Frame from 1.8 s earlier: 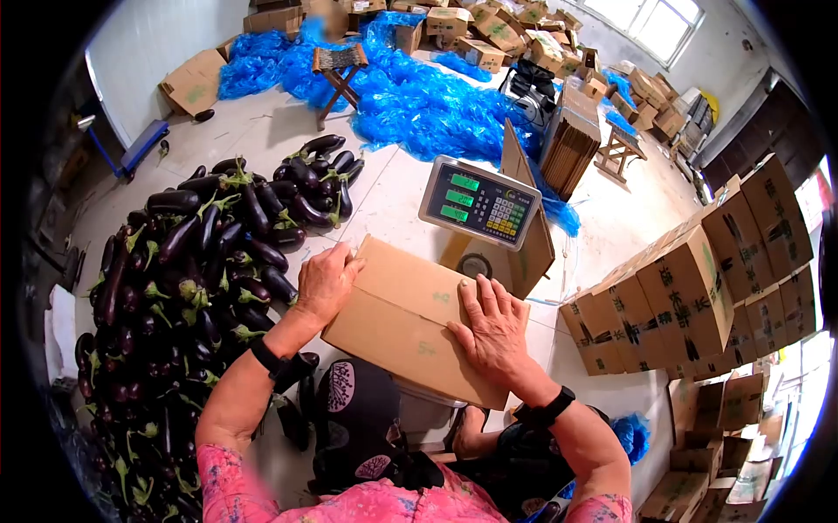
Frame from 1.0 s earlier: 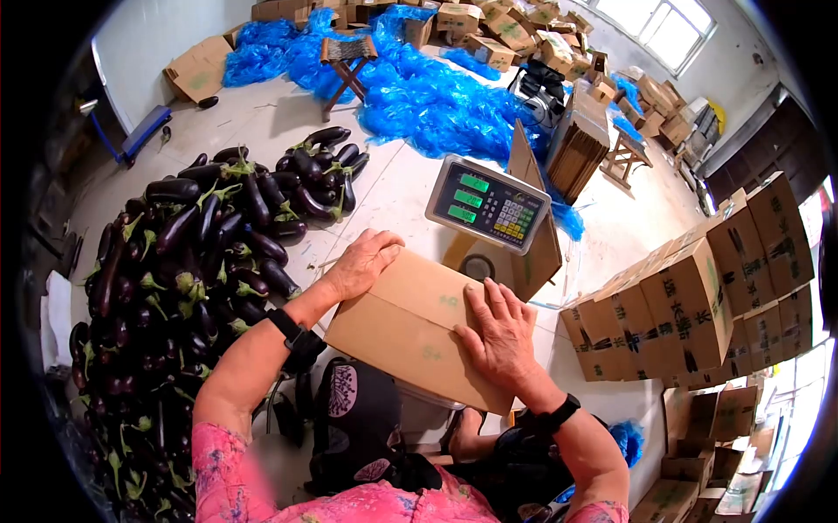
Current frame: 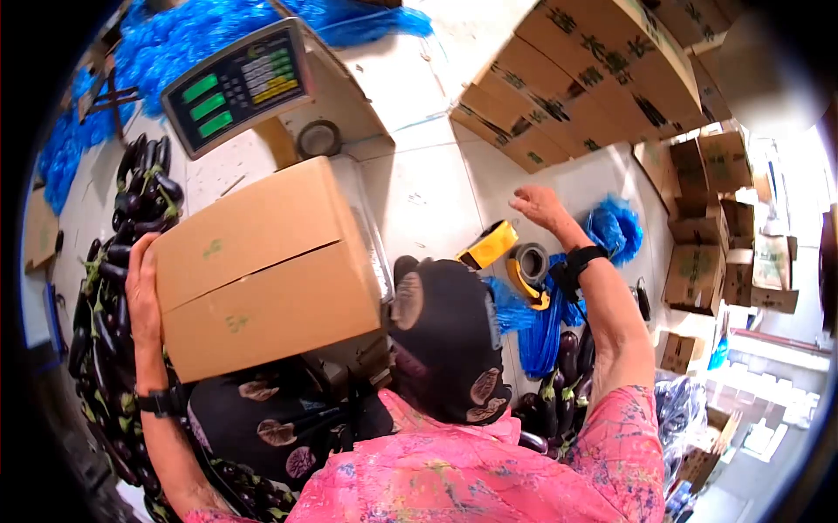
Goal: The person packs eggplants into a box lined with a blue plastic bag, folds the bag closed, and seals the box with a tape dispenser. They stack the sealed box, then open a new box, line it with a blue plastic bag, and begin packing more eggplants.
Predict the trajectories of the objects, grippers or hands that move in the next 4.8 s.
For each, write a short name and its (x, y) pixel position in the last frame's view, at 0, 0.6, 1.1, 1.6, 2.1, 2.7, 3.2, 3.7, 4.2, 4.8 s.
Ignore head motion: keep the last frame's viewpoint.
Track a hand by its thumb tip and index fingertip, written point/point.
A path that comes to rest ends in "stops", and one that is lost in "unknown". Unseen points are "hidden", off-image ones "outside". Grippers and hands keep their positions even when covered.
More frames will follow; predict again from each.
cardboard box: (268, 272) (265, 272) (258, 269) (233, 299) (220, 300) stops
yellow tape dispenser: (504, 256) (491, 240) (218, 141) (118, 321) (124, 324) (157, 314) (172, 288) (180, 282) (179, 285) (190, 272)
left hand: (150, 250)/(160, 241) (148, 249)/(157, 239) (148, 259)/(154, 245) (130, 278)/(128, 258) (114, 309)/(133, 313) (122, 338)/(131, 340) (112, 315)/(122, 323) (106, 259)/(115, 264) (91, 297)/(97, 298) (152, 293)/(164, 303)
right hand: (510, 204)/(516, 192) (492, 247)/(495, 231) (273, 223)/(284, 102) (172, 339)/(156, 263) (181, 336)/(154, 270) (215, 316)/(174, 265) (222, 305)/(201, 247) (229, 306)/(212, 239) (228, 307)/(209, 241) (239, 301)/(213, 233)

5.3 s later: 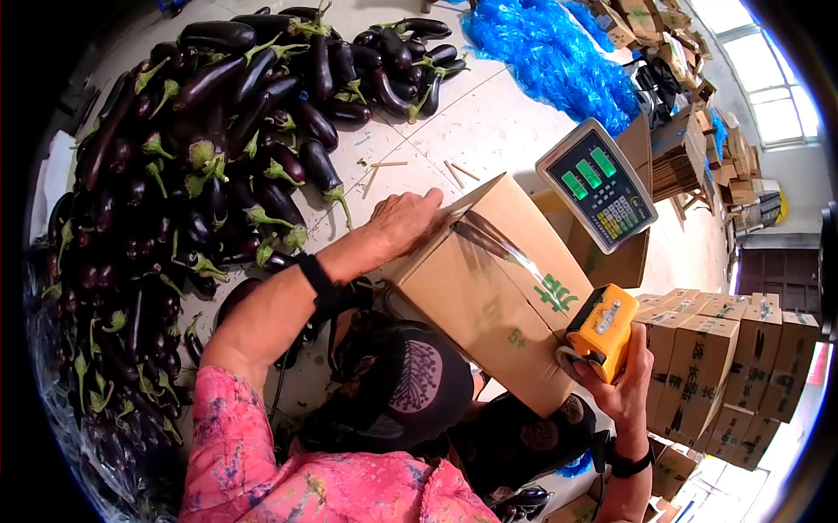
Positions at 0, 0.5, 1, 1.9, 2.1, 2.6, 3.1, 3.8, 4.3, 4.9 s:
cardboard box: (487, 288) (493, 290) (494, 295) (531, 318) (535, 320) (553, 328) (548, 330) (540, 316) (506, 299) (621, 407)
yellow tape dispenser: (598, 333) (591, 337) (581, 339) (561, 376) (559, 377) (523, 362) (510, 353) (506, 402) stops
left hand: (440, 215)/(430, 211) (513, 177)/(522, 190) (522, 177)/(521, 194) (522, 217)/(526, 205) (529, 209)/(524, 188) (544, 213)/(536, 196) (543, 212)/(539, 194) (540, 197)/(528, 184) (478, 152)/(470, 140) (496, 199)/(470, 195)
right hand: (573, 361)/(610, 327) (574, 361)/(610, 322) (570, 371)/(609, 341) (594, 417)/(618, 394) (590, 416)/(614, 392) (554, 388)/(576, 368) (560, 387)/(570, 374) (594, 361)/(581, 368) (538, 330)/(518, 318) (615, 441)/(621, 421)

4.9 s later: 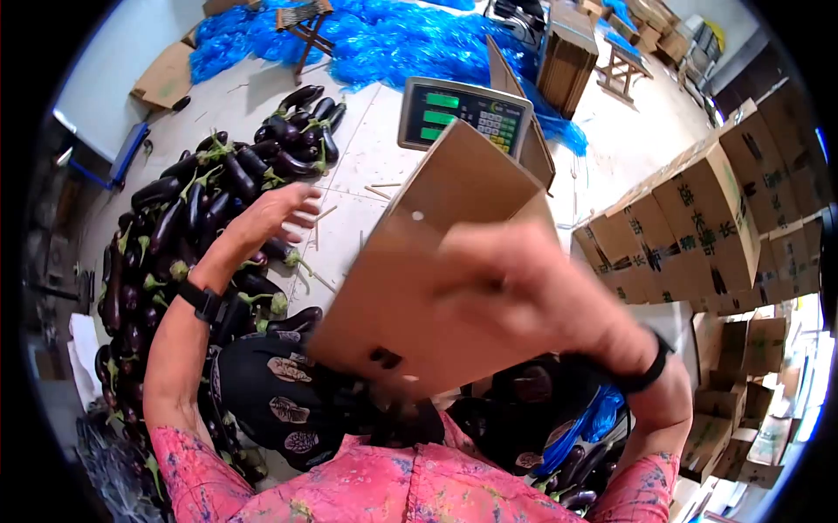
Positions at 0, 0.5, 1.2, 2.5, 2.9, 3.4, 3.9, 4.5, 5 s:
cardboard box: (426, 268) (428, 262) (453, 259) (440, 268) (416, 266) (427, 291) (466, 301) stops
blue plastic liner bag: (535, 390) (535, 390) (535, 390) (535, 390) (535, 390) (535, 390) (535, 390) (535, 390) (576, 393)
left hand: (307, 190)/(317, 198) (382, 245)/(382, 231) (387, 241)/(384, 231) (380, 240)/(380, 235) (336, 238)/(354, 233) (370, 245)/(391, 251) (358, 265)/(359, 262) (287, 252)/(288, 242) (375, 236)/(382, 213)
right hand: (454, 310)/(436, 283) (404, 344)/(405, 324) unknown

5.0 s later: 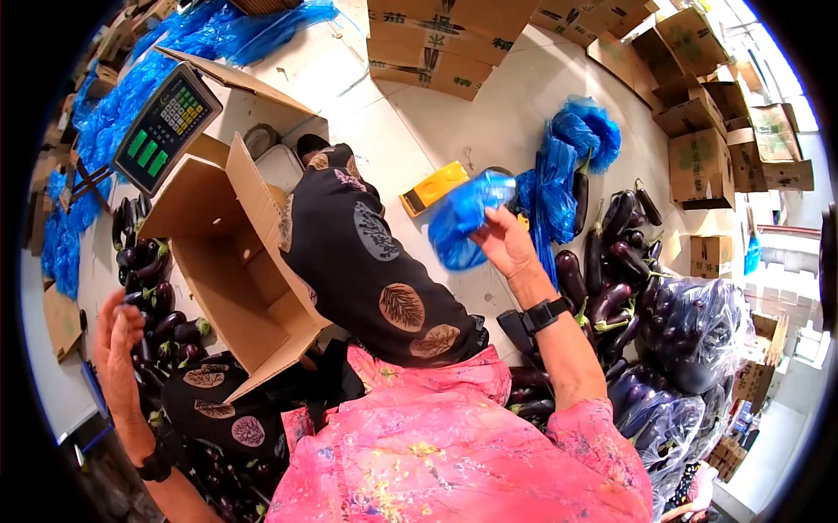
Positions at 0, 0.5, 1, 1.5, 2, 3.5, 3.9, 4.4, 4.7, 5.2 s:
blue plastic liner bag: (467, 220) (203, 208) (163, 339) (149, 336) (138, 304) (178, 290) (161, 267) (163, 276) (163, 281) (182, 289)
left hand: (120, 315)/(123, 291) (119, 250)/(138, 220) (58, 391)/(53, 368) (66, 345)/(72, 333) (61, 337)/(66, 327) (140, 306)/(139, 300) (117, 303)/(120, 295) (146, 302)/(151, 294) (139, 310)/(145, 303) (119, 339)/(121, 335)
right hand: (489, 209)/(477, 194) (182, 278)/(163, 198) (204, 318)/(209, 306) (193, 357)/(188, 314) (233, 291)/(236, 286) (143, 291)/(142, 257) (164, 269)/(163, 258) (163, 302)/(158, 296) (158, 302)/(161, 304) (232, 124)/(219, 131)

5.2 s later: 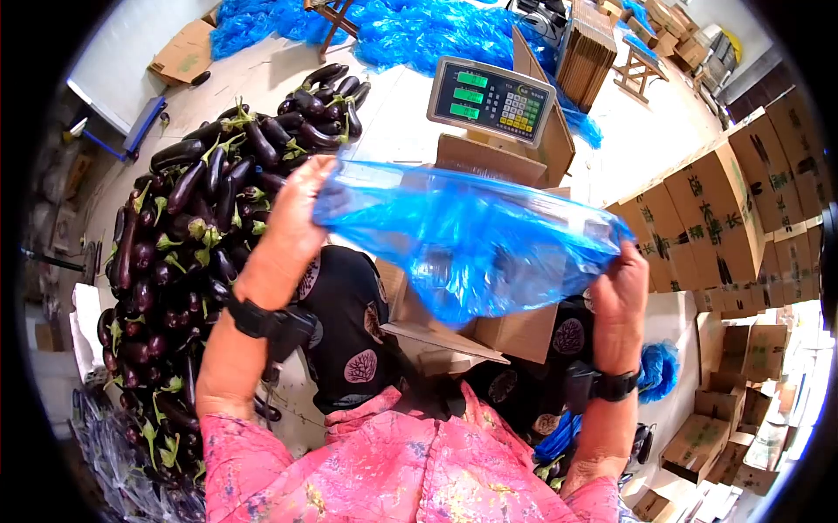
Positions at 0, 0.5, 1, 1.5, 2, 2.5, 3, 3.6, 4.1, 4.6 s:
cardboard box: (471, 281) (471, 281) (471, 281) (471, 281) (471, 281) (471, 281) (471, 281) (471, 281) (471, 281) (461, 258)
blue plastic liner bag: (469, 238) (478, 208) (476, 194) (477, 177) (489, 211) (483, 190) (479, 191) (460, 254) (478, 248) (465, 255)
left hand: (329, 165)/(336, 165) (341, 146)/(342, 151) (364, 118)/(366, 122) (372, 109)/(378, 113) (387, 183)/(386, 185) (409, 194)/(417, 167) (434, 195)/(447, 183) (324, 312)/(331, 308) (363, 263)/(361, 261) (371, 295)/(377, 297)
right hand: (620, 227)/(607, 217) (633, 234)/(626, 222) (536, 175)/(537, 164) (560, 139)/(553, 147) (554, 170)/(554, 170) (502, 235)/(510, 231) (523, 212)/(512, 210) (455, 406)/(448, 396) (486, 400)/(482, 385) (506, 288)/(543, 259)

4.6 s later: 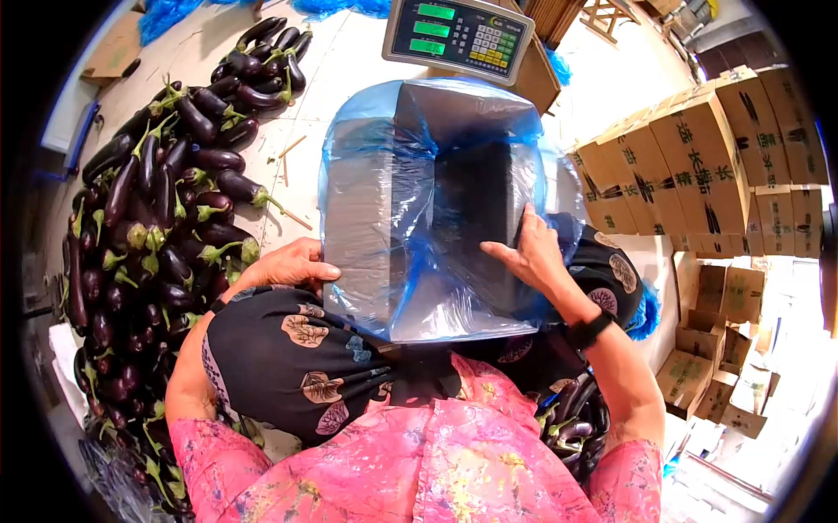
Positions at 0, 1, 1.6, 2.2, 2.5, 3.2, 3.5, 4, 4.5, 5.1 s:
cardboard box: (439, 216) (453, 195) (454, 185) (436, 177) (444, 178) (446, 187) (446, 189) (442, 189) (448, 175) (450, 170)
blue plastic liner bag: (443, 212) (445, 189) (444, 180) (426, 174) (438, 175) (436, 183) (438, 188) (434, 188) (439, 172) (440, 167)
plump purple eggplant: (243, 342) (243, 342) (245, 328) (242, 352) (246, 355) (259, 353) stops
thick dark eggplant: (107, 156) (107, 156) (107, 156) (107, 156) (107, 156) (107, 156) (112, 153) (133, 144) (179, 297) hidden
slender purple eggplant: (120, 191) (120, 191) (120, 191) (120, 191) (120, 191) (120, 191) (120, 191) (152, 196) (194, 203) (348, 207)
left hand: (339, 274)/(346, 273) (319, 266)/(326, 265) (258, 348)/(227, 340) (232, 363)/(253, 355) (250, 359)/(249, 362) (101, 213)/(85, 205) (105, 174)/(99, 144) (122, 164)/(113, 138) (169, 327)/(162, 294) (276, 368)/(271, 358)
right hand: (492, 245)/(530, 208) (442, 243)/(435, 242) (449, 227)/(440, 233) (443, 238)/(430, 235) (433, 239)/(421, 242) (411, 233)/(402, 236) (414, 227)/(407, 229) (398, 236)/(392, 234) (440, 238)/(430, 240) (451, 251)/(444, 250)

